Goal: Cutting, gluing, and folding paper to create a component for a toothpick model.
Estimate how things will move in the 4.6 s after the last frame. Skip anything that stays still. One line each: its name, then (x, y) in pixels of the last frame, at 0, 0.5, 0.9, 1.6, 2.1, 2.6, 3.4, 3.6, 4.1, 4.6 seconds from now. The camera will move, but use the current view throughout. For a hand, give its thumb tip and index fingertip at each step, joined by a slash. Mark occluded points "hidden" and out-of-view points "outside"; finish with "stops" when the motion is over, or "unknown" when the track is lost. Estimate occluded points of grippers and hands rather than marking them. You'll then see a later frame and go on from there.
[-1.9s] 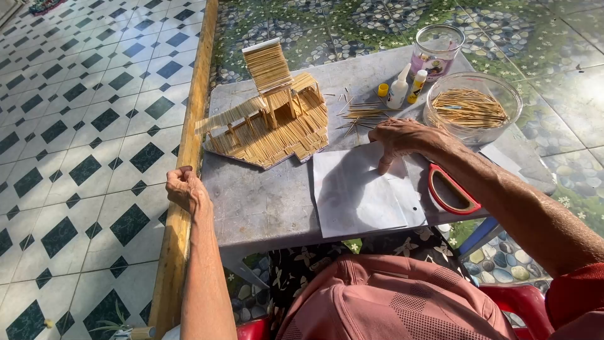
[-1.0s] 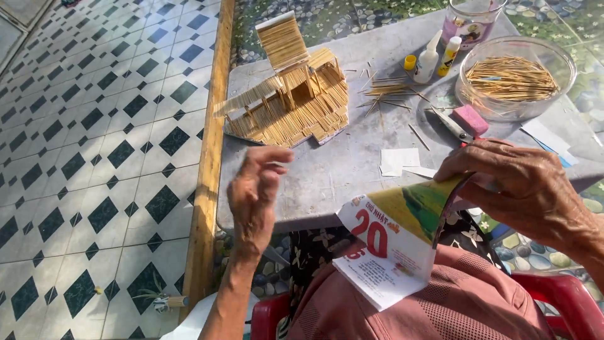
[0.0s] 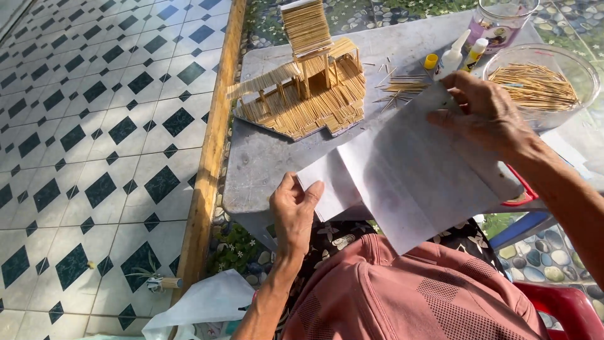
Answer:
large white calendar sheet: (415, 170) (403, 169) (403, 164) (404, 171) (399, 168) (397, 164) (391, 159) stops
red-handled scissors: (510, 184) (510, 184) (510, 184) (494, 152) (492, 190) (434, 219) (409, 215) (409, 216) (397, 212) (400, 213)
left hand: (321, 183)/(314, 186) (324, 182)/(315, 167) (327, 178)/(313, 160) (336, 190)/(331, 171) (339, 198)/(332, 175) (334, 191)/(329, 171) stops
right hand: (431, 116)/(435, 94) (375, 171)/(365, 163) (363, 199)/(358, 194) (505, 185)/(512, 160) (514, 210)/(485, 200) (499, 221)/(455, 229) (438, 225)/(420, 215) (440, 227)/(425, 217) (406, 219)/(406, 248) (407, 221)/(409, 245)

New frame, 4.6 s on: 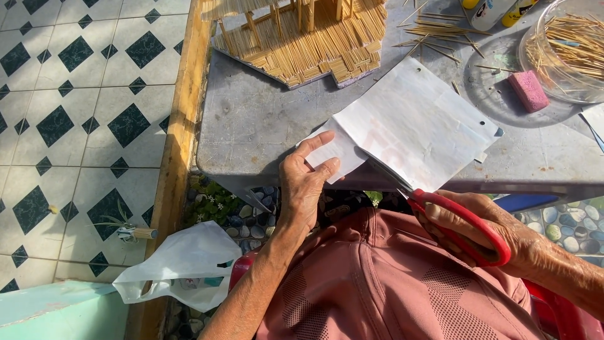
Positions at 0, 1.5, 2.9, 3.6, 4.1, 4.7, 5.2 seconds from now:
large white calendar sheet: (413, 125) (408, 118) (405, 114) stops
red-handled scissors: (422, 199) (405, 188) (391, 178) (387, 171) (379, 168) (378, 164) (377, 161)
right hand: (427, 208)/(422, 233) (408, 194)/(411, 218) (396, 183)/(398, 205) (386, 177)/(399, 202) (385, 166)/(389, 203) (377, 170)/(387, 192) (379, 168)/(383, 190)

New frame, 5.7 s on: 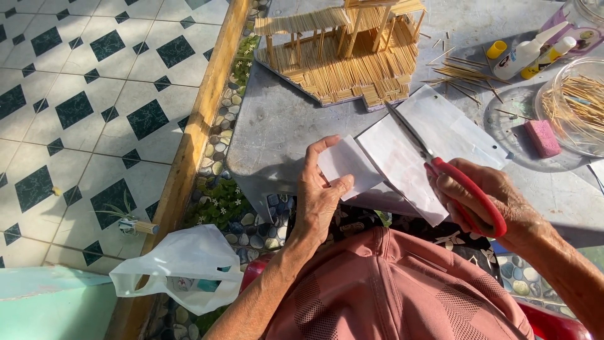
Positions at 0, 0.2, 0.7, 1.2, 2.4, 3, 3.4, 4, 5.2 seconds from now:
small folded white paper piece: (349, 166) (359, 170) (403, 169) (359, 128) (358, 124) (426, 108) (453, 49) outside outside
red-handled scissors: (440, 168) (456, 160) stops
small square toothpick panel: (406, 7) (406, 7) (406, 7) (406, 7) outside (470, 42) stops
left hand: (349, 182)/(338, 142) (358, 185)/(333, 131) (400, 186)/(389, 132) (356, 138)/(327, 103) (361, 130)/(328, 102) (427, 114)/(399, 70) (467, 83)/(425, 47) (516, 58)/(500, 69) (506, 70)/(496, 70)
right hand: (438, 180)/(428, 186) (461, 177)/(469, 164) (442, 173)/(427, 174) (439, 45)/(429, 11) (470, 13)/outside (446, 102)/(449, 119) (483, 45)/(479, 58) outside outside

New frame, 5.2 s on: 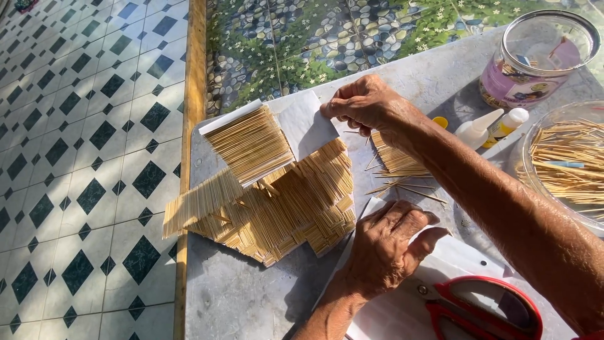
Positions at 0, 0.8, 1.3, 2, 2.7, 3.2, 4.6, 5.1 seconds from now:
small folded white paper piece: (306, 126) (312, 110) (310, 120) (310, 127) (309, 128) (314, 120) (309, 129) (312, 130)
left hand: (445, 229)/(435, 221) (436, 221)/(431, 221) (427, 214)/(425, 216) (426, 210)/(421, 211) (426, 214)/(423, 214) (431, 212)/(428, 211) (428, 211)/(423, 209) (426, 212)/(422, 213)
right hand: (321, 112)/(343, 119) (329, 98)/(337, 109) (325, 109)/(340, 117) (321, 112)/(337, 119) (325, 116)/(336, 124) (326, 107)/(344, 117) (324, 115)/(336, 123) (325, 116)/(337, 126)

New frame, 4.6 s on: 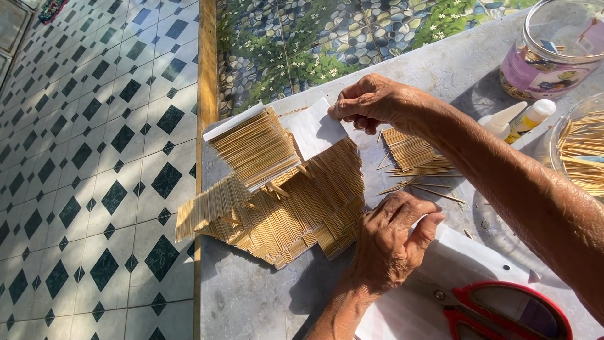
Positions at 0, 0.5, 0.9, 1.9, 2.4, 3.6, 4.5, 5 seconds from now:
left hand: (439, 214)/(434, 212) (436, 216)/(433, 216) (436, 215)/(431, 216) (440, 215)/(433, 214) (438, 215)/(433, 214) (436, 213)/(429, 214) (408, 221)/(408, 221) (293, 265)/(321, 272)
right hand: (329, 114)/(343, 122) (331, 115)/(344, 125) (331, 115)/(342, 125) (329, 114)/(343, 125) (327, 116)/(340, 123) (325, 108)/(347, 125) (358, 126)/(361, 127) (357, 121)/(361, 124)

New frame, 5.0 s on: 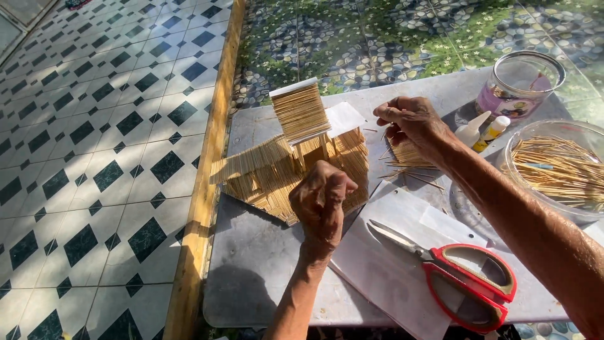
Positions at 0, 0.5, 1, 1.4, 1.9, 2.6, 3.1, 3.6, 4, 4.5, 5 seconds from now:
small folded white paper piece: (343, 119) (344, 117) (342, 115) (367, 130) (356, 268) outside outside (384, 282) (372, 335) outside outside
red-handled scissors: (434, 260) (434, 260) (434, 260) (434, 260) (435, 263) (439, 272) (464, 281) outside stops
left hand: (337, 173)/(350, 191) (287, 182)/(307, 190) (290, 180)/(311, 187) (326, 185)/(334, 179) (352, 288)/(346, 276) outside outside outside/(340, 320) outside outside outside
right hand: (378, 109)/(378, 114) (354, 105)/(362, 114) (349, 105)/(355, 111) (388, 119)/(394, 129) (454, 268)/(459, 247) (462, 309)/(455, 260) (456, 305)/(451, 269) (409, 275)/(411, 272) outside outside outside

